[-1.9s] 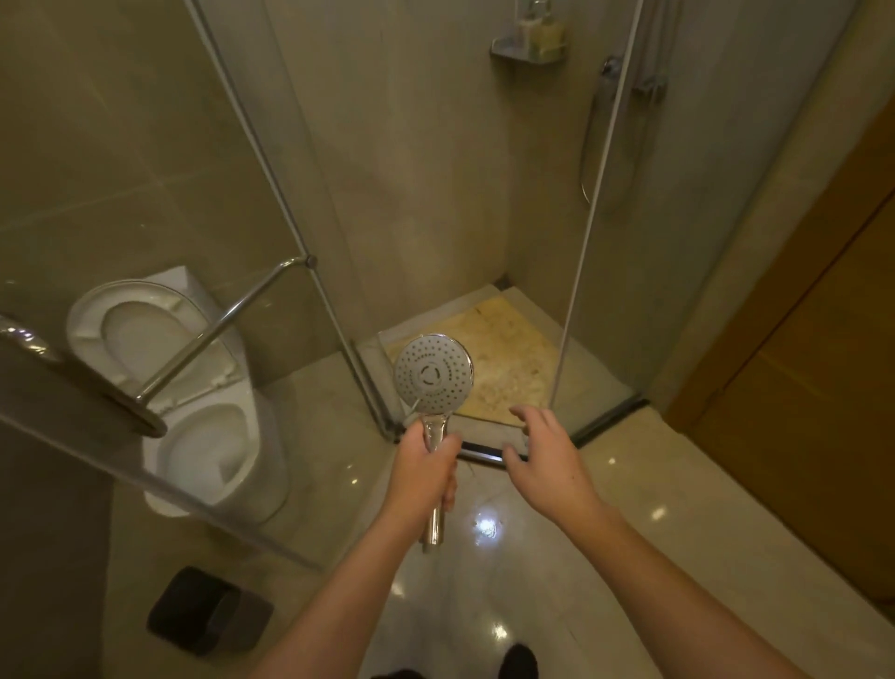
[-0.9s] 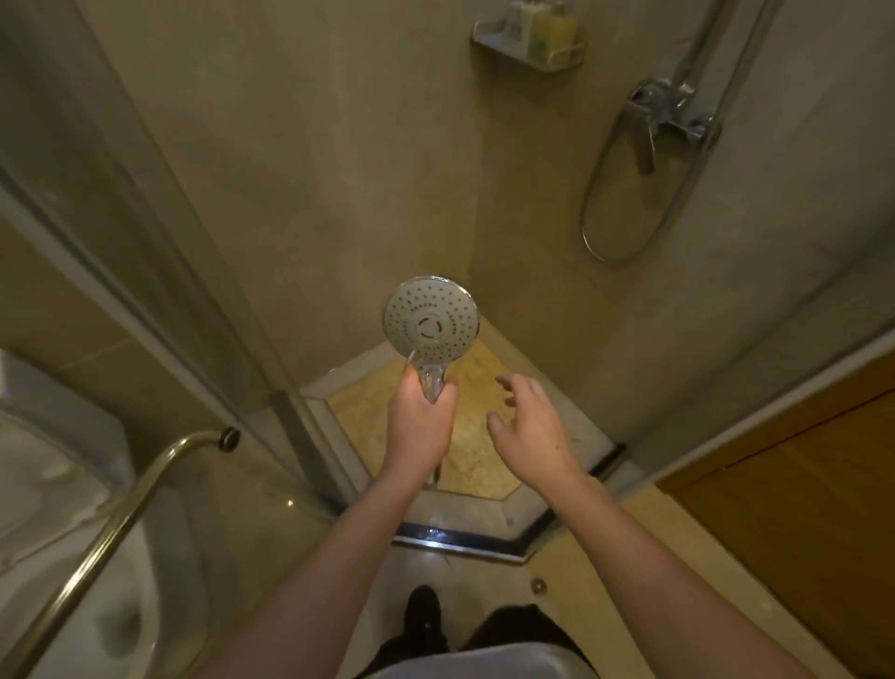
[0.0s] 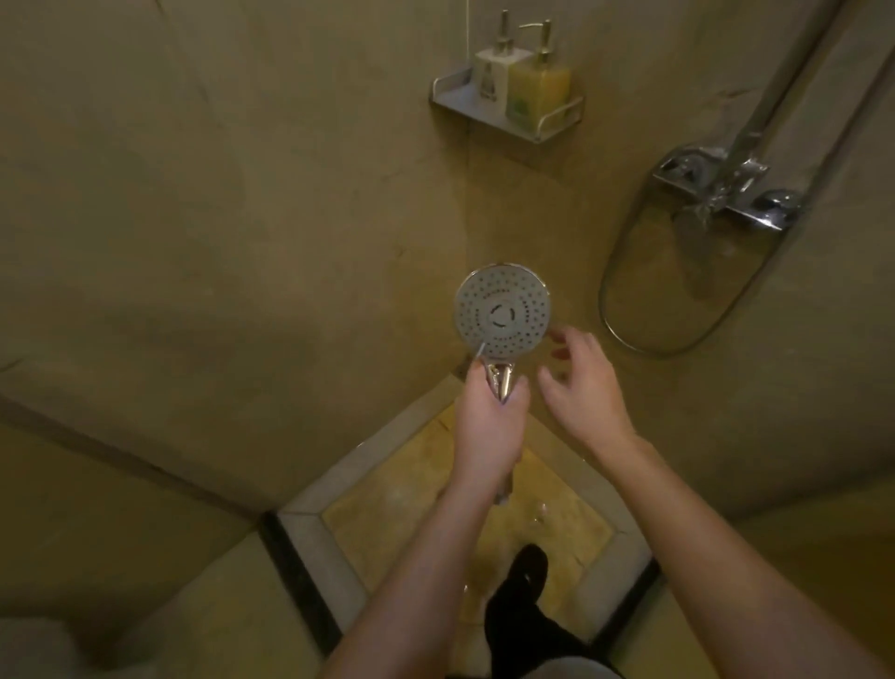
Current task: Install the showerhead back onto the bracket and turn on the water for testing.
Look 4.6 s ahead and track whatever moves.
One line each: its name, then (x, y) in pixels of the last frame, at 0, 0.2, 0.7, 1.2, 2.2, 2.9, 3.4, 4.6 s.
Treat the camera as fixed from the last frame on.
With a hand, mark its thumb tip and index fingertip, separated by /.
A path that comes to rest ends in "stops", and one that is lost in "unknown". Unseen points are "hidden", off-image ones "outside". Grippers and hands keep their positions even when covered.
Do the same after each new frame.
chrome handheld showerhead: (502, 344) (532, 273) (684, 84) outside outside outside outside (496, 123)
flexible metal shower hose: (685, 349) (685, 349) (685, 349) (685, 349) (845, 96) (807, 172) (619, 286) (560, 325)
left hand: (521, 380)/(512, 374) (544, 311)/(543, 301) (692, 122)/(692, 122) outside outside outside (620, 8)/(611, 22) (543, 158)/(526, 163)
right hand: (542, 370)/(547, 330) (572, 310)/(577, 275) (743, 147)/(767, 106) outside outside outside (639, 163)/(648, 175) (533, 248)/(547, 240)

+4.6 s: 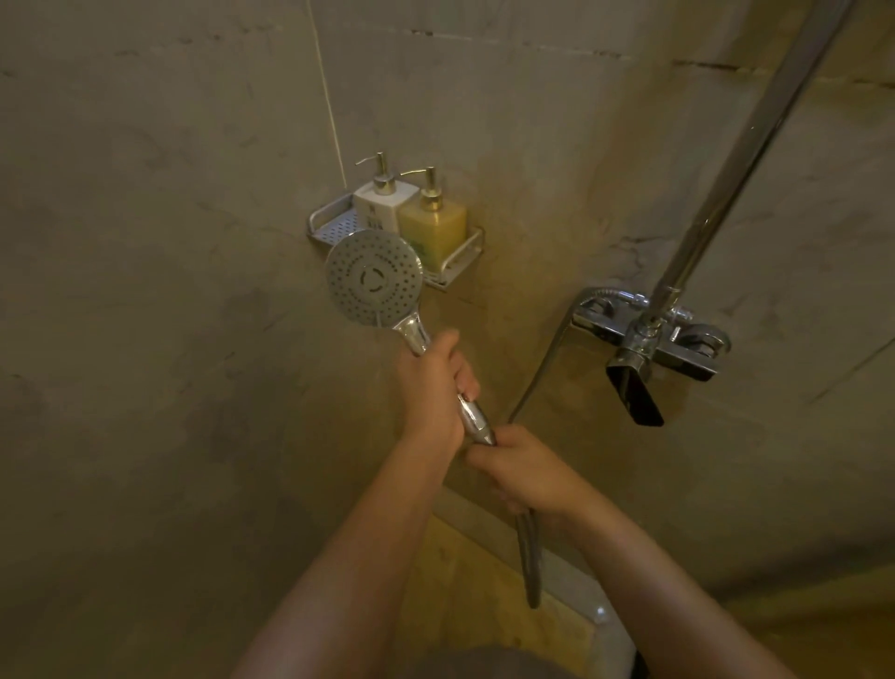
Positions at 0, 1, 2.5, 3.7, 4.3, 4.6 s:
chrome handheld showerhead: (394, 308) (423, 292) (445, 286) (443, 303) (474, 301) (412, 312)
flexible metal shower hose: (533, 595) (541, 602) (542, 546) (556, 549) (515, 627) (534, 375)
left hand: (459, 338)/(441, 355) (478, 307)/(468, 323) (502, 307)/(476, 340) (499, 329)/(471, 359) (514, 325)/(498, 345) (494, 343)/(470, 374)
right hand: (470, 459)/(489, 461) (509, 425)/(517, 436) (473, 450)/(513, 460) (480, 451)/(511, 466) (462, 467)/(481, 504) (473, 471)/(495, 495)

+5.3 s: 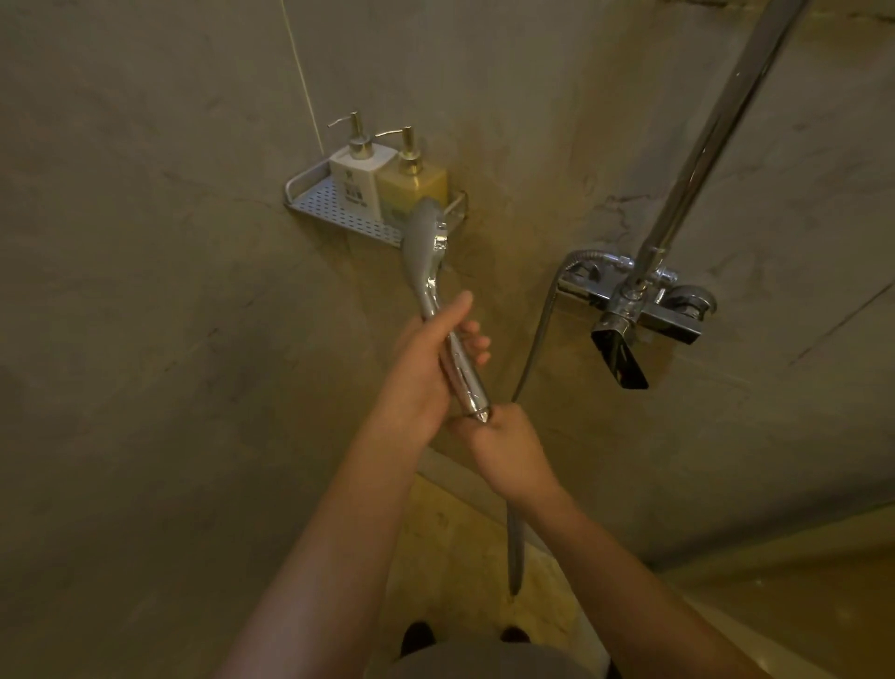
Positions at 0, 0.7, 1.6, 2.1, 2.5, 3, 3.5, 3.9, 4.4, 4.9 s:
chrome handheld showerhead: (428, 277) (393, 286) (389, 293) (368, 257) (375, 289) (387, 284) (418, 274) (411, 288) (388, 325) (362, 325)
flexible metal shower hose: (515, 585) (532, 561) (526, 338) (520, 592) (490, 514) (550, 551) (496, 536) (495, 376) (484, 561) (421, 514)
left hand: (478, 301)/(468, 317) (470, 299)/(444, 341) (467, 309)/(445, 328) (475, 297)/(458, 304) (485, 296)/(463, 323) (476, 302)/(449, 345) (481, 299)/(453, 316) (451, 315)/(440, 348) (419, 352)/(412, 375) (387, 355)/(377, 375)
right hand: (453, 427)/(479, 445) (453, 443)/(496, 440) (487, 419)/(498, 433) (434, 458)/(493, 453) (486, 394)/(499, 414) (472, 426)/(496, 446) (462, 411)/(476, 437) (417, 460)/(437, 442) (591, 335)/(605, 362) (587, 325)/(597, 375)

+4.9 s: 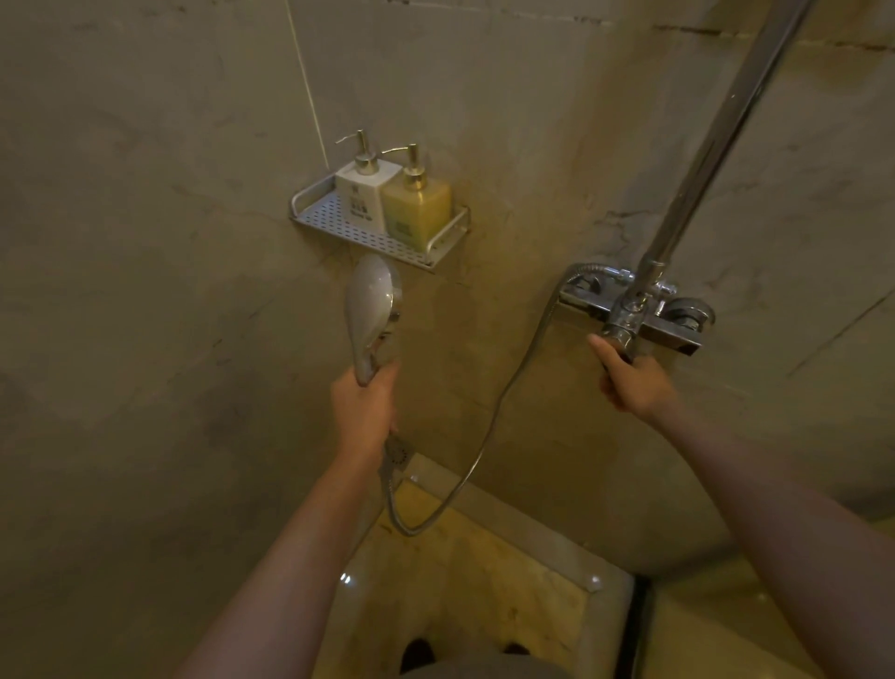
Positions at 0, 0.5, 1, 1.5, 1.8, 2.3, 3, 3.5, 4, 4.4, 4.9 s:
chrome handheld showerhead: (368, 336) (334, 342) (281, 356) (272, 360) (271, 359) (266, 364) (268, 357) (277, 356) (291, 355) (334, 349) (562, 238)
flexible metal shower hose: (427, 525) (448, 534) (452, 542) (424, 479) (431, 495) (448, 531) (433, 492) (450, 521) (444, 487) (449, 502) (516, 528)
left hand: (392, 366)/(383, 386) (359, 379)/(354, 391) (301, 384)/(299, 399) (290, 388)/(292, 402) (292, 380)/(294, 399) (290, 396)/(284, 402) (299, 389)/(292, 400) (305, 389)/(306, 401) (316, 384)/(312, 399) (356, 391)/(356, 392) (562, 280)/(562, 290)
right hand: (589, 336)/(599, 385) (592, 330)/(597, 384) (590, 329)/(598, 383) (590, 330)/(598, 381) (589, 330)/(598, 381) (590, 330)/(594, 376) (593, 330)/(589, 369) (579, 355)/(587, 384) (587, 365)/(592, 383) (589, 373)/(602, 385) (541, 396)/(553, 354)

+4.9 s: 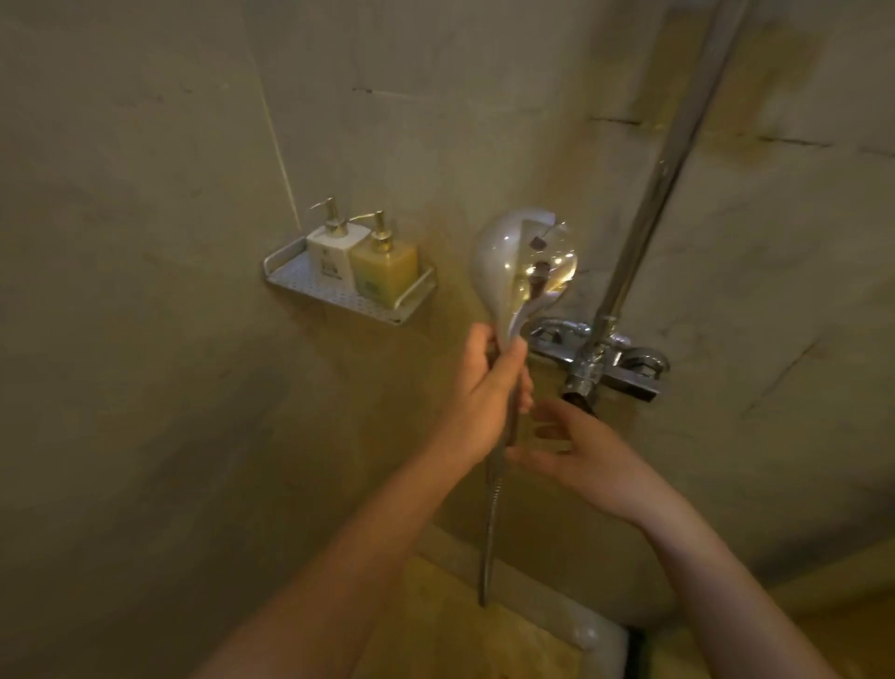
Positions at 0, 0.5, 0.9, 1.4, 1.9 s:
chrome handheld showerhead: (516, 301) (846, 128) outside hidden outside
flexible metal shower hose: (484, 595) (649, 484) (788, 389) (763, 308) (718, 300)
left hand: (519, 340)/(520, 349) (756, 171)/(736, 161) (761, 33)/outside (756, 83)/outside (765, 87)/outside
right hand: (507, 452)/(518, 408) (708, 297)/(726, 274) outside outside outside

